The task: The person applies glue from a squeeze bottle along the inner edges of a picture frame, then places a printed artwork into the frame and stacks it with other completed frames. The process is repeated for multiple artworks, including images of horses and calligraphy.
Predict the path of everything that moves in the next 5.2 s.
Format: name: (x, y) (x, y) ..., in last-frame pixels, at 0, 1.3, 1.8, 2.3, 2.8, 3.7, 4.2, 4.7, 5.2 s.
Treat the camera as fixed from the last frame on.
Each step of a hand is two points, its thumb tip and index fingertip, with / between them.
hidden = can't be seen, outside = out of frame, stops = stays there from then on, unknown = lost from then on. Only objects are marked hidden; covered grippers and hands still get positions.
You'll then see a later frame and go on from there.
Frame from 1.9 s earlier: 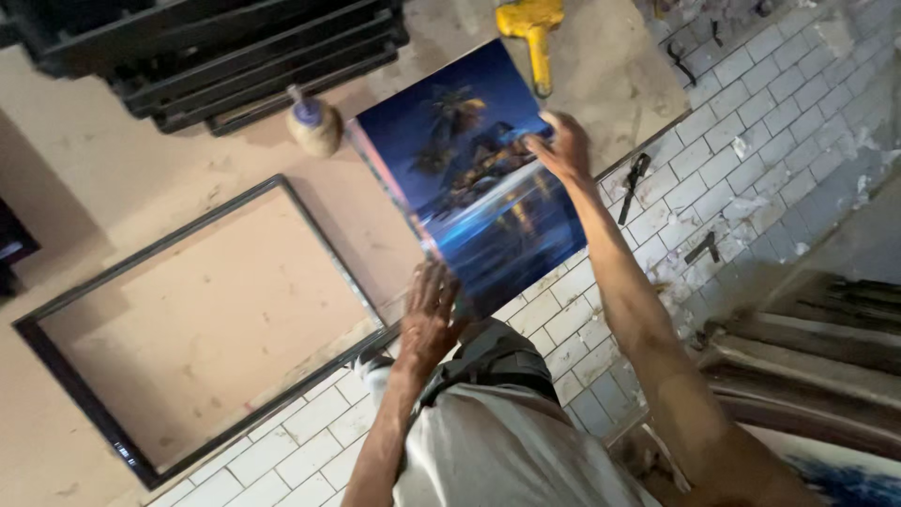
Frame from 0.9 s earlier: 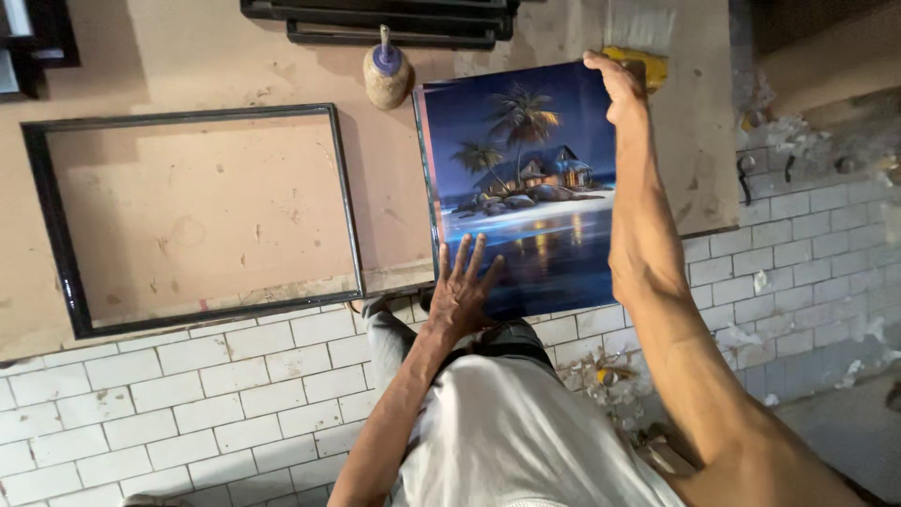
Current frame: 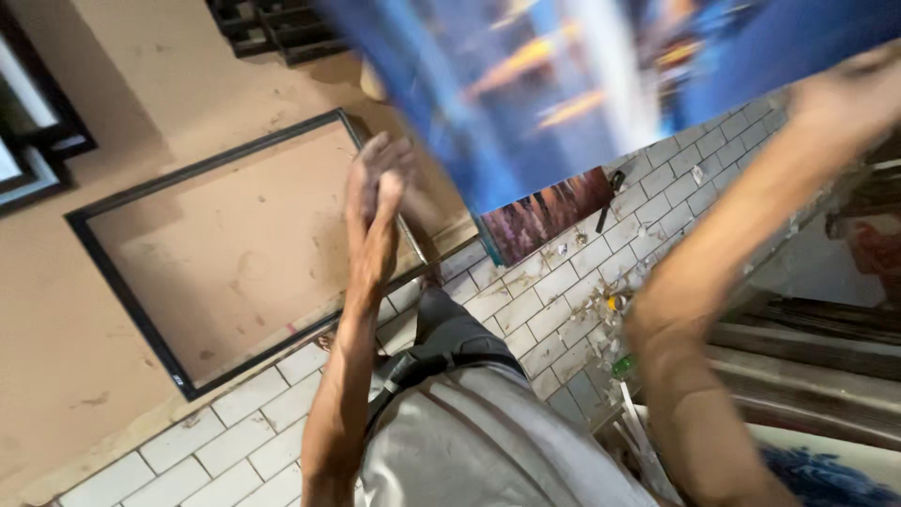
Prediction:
blue tropical island print: (591, 70) (265, 245) (272, 236) (269, 233) (262, 237) (149, 225) outside outside outside
black picture frame: (253, 251) (266, 245) (273, 237) (271, 232) (264, 236) (152, 224) outside outside outside
left hand: (393, 195)/(381, 152) (189, 304)/(138, 304) (222, 321)/(152, 317) (272, 350)/(212, 327) (273, 349)/(186, 325) (7, 371)/(4, 352) outside outside outside
right hand: (866, 14)/outside (422, 265)/(415, 223) (419, 253)/(423, 215) (317, 175)/(300, 102) (304, 171)/(296, 100) (340, 196)/(346, 188) outside (70, 74)/(94, 81) (68, 74)/(79, 81)

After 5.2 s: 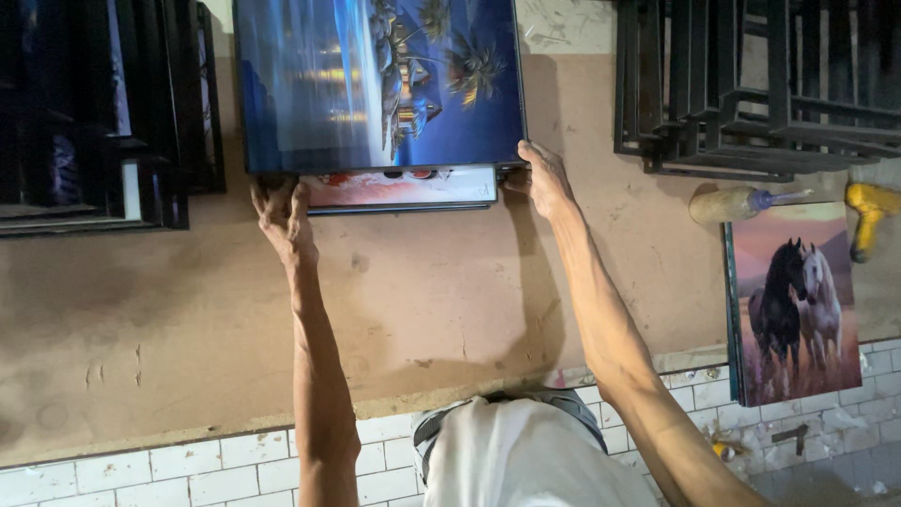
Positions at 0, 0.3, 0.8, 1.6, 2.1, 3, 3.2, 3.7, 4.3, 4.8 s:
black picture frame: hidden hidden outside (837, 164) (599, 333) (579, 319) (572, 319) (565, 315) stops
glue squeeze bottle with blue nozzle: (725, 206) (725, 206) (725, 206) (809, 330) (829, 350) (580, 320) (554, 333) (541, 346) (545, 339) (539, 265)
left hand: (301, 177)/(291, 162) (284, 199)/(277, 193) (625, 187)/(621, 177) (631, 257)/(655, 248) (502, 308)/(504, 294) (502, 385)/(458, 369) (502, 384)/(462, 366) (511, 384)/(472, 364) stops
right hand: (518, 139)/(508, 139) (547, 159)/(543, 151) (742, 238)/(696, 213) (832, 331)/(813, 320) (849, 371)/(806, 323) (591, 342)/(569, 298) (561, 355)/(542, 313) (547, 369)/(532, 327) (542, 359)/(537, 320) (534, 284)/(527, 256)

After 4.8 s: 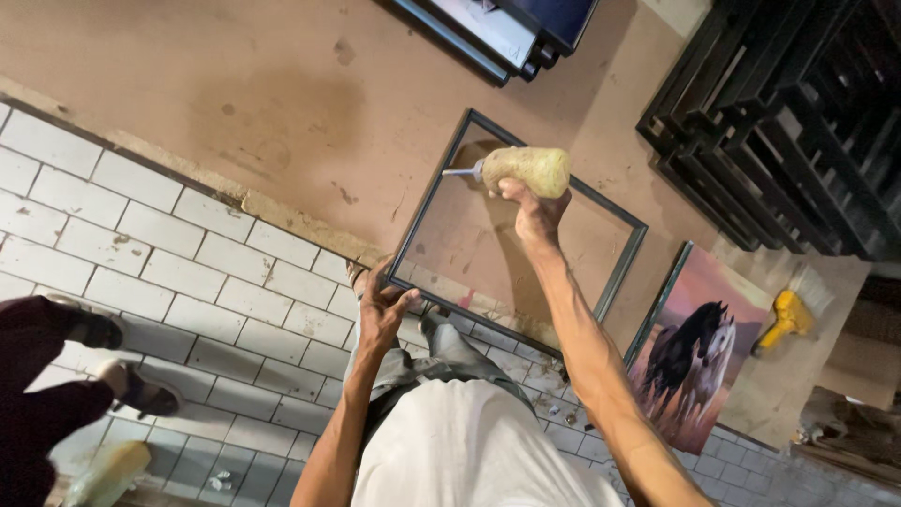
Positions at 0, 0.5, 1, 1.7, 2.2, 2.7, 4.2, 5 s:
black picture frame: (515, 237) (517, 238) (517, 240) (518, 251) (516, 250) (530, 253) (514, 241) (514, 241)
black and white horses print: (695, 348) (695, 348) (695, 348) (695, 348) (695, 348) (695, 348) (695, 348) (662, 342)
glue squeeze bottle with blue nozzle: (524, 172) (524, 148) (626, 223) (604, 268) (567, 393) (546, 312) (662, 270) (689, 227)
left hand: (416, 293)/(394, 259) (412, 293)/(387, 264) (399, 291)/(371, 268) (388, 287)/(372, 271) (384, 291)/(372, 273) (395, 294)/(375, 285) (373, 287)/(356, 278) (559, 397)/(562, 372)
right hand: (508, 185)/(518, 157) (502, 157)/(536, 120) (600, 226)/(623, 210) (582, 273)/(611, 246) (548, 400)/(569, 366) (528, 333)/(542, 288) (685, 259)/(666, 246) (775, 316)/(780, 310)

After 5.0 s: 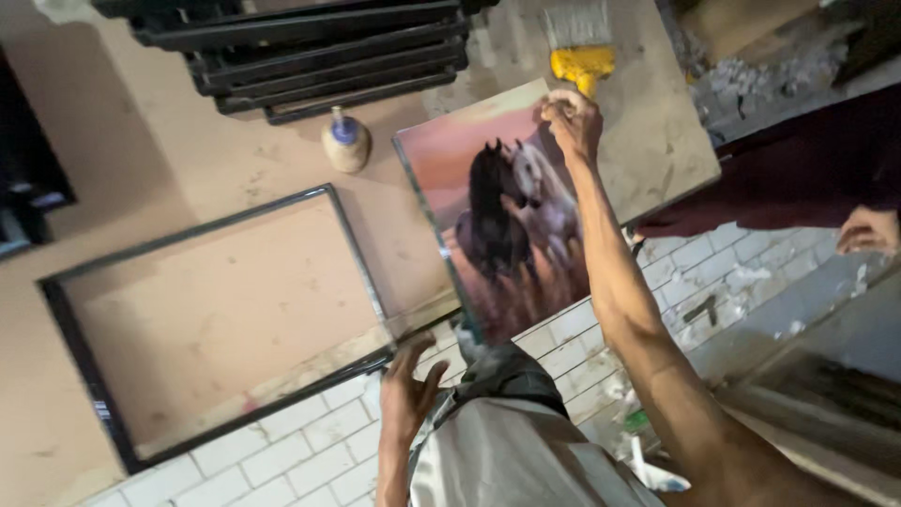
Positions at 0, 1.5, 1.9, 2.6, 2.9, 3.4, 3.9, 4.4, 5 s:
black picture frame: (218, 327) (218, 327) (218, 327) (218, 327) (218, 327) (218, 327) (235, 318) (228, 322) (239, 317)
black and white horses print: (500, 211) (506, 209) (527, 202) (383, 256) (259, 360) (240, 327) (250, 307) stops
left hand: (438, 366)/(424, 341) (513, 311)/(495, 269) (513, 317)/(498, 269) (240, 396)/(236, 376) (129, 458)/(93, 443) (115, 377)/(75, 360) (135, 344)/(88, 328) (140, 374)/(84, 353) (223, 418)/(129, 379)
right hand: (535, 98)/(538, 85) (530, 42)/(553, 49) (530, 45)/(532, 45) (581, 234)/(567, 216) (427, 370)/(430, 317) (392, 366)/(400, 305) (392, 353)/(396, 291) (385, 328)/(397, 281) (298, 233)/(276, 153)

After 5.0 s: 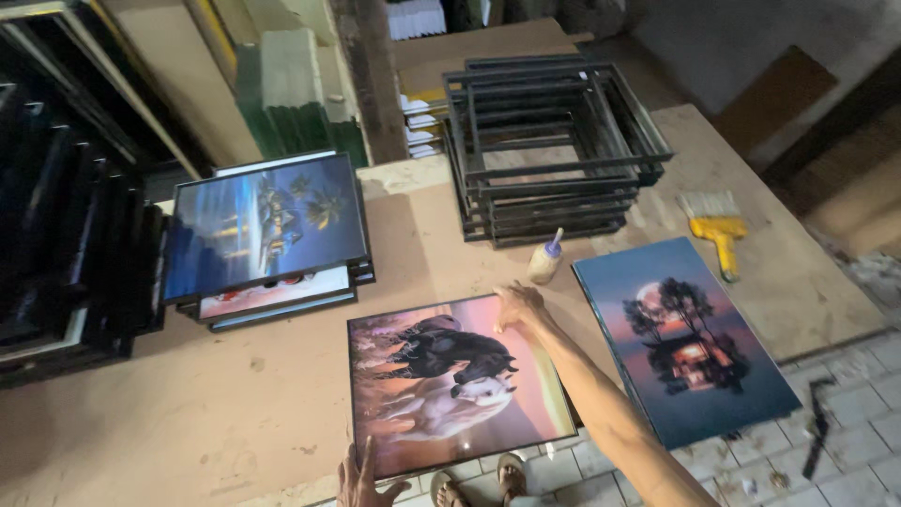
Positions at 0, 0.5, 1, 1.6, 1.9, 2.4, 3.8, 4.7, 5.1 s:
black picture frame: (458, 383) (458, 381) (461, 380) (461, 382) (458, 382) (458, 382) (441, 384) (240, 227) (262, 228)
black and white horses print: (458, 383) (464, 383) (471, 382) (466, 383) (463, 384) (462, 383) (437, 384) (234, 225) (261, 227)
left hand: (415, 480)/(372, 418) (414, 443)/(352, 406) (387, 345)/(346, 329) (380, 319)/(369, 294) (451, 439)/(419, 382) (506, 449)/(489, 394) (347, 439)/(349, 448) (319, 323)/(313, 317) (314, 345)/(319, 342)
right hand: (497, 334)/(491, 279) (499, 335)/(508, 284) (554, 446)/(557, 400) (548, 417)/(557, 371) (507, 345)/(508, 288) (496, 339)/(485, 284) (553, 400)/(574, 391) (263, 162)/(295, 142) (300, 164)/(307, 140)

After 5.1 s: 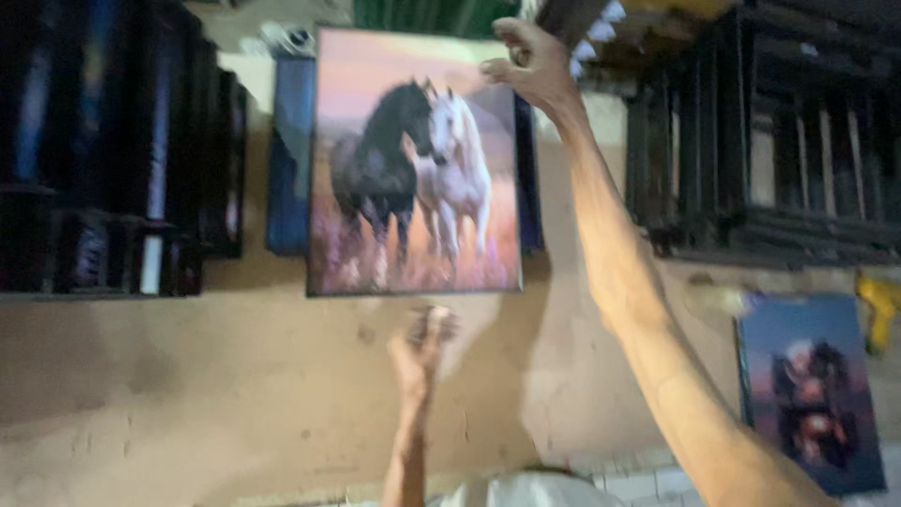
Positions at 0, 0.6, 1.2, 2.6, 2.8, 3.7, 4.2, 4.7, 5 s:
black picture frame: (415, 162) (427, 191) (425, 196) (570, 221) (570, 221) hidden hidden hidden hidden
black and white horses print: (415, 162) (427, 191) (425, 196) (570, 221) (570, 221) hidden hidden hidden hidden
glue squeeze bottle with blue nozzle: (718, 300) (718, 300) (718, 300) (766, 345) (775, 397) (781, 437) (576, 415) (571, 431) (570, 407)
black picture frame: (831, 120) (831, 120) (831, 120) (831, 125) (826, 150) (597, 370) (586, 357) stops
left hand: (430, 315)/(430, 308) (313, 257)/(310, 247) (308, 255)/(308, 241) (753, 205)/(775, 185) (756, 229)/(770, 216) (526, 474)/(516, 462) (517, 453)/(481, 438) (524, 458)/(489, 437) (522, 457)/(489, 436)
right hand: (480, 69)/(494, 26) (507, 267)/(509, 249) (504, 277)/(500, 267) (787, 336)/(757, 313) (794, 399)/(768, 379) (771, 460)/(762, 396) (578, 431)/(567, 385) (568, 446)/(563, 399) (565, 422)/(565, 381)

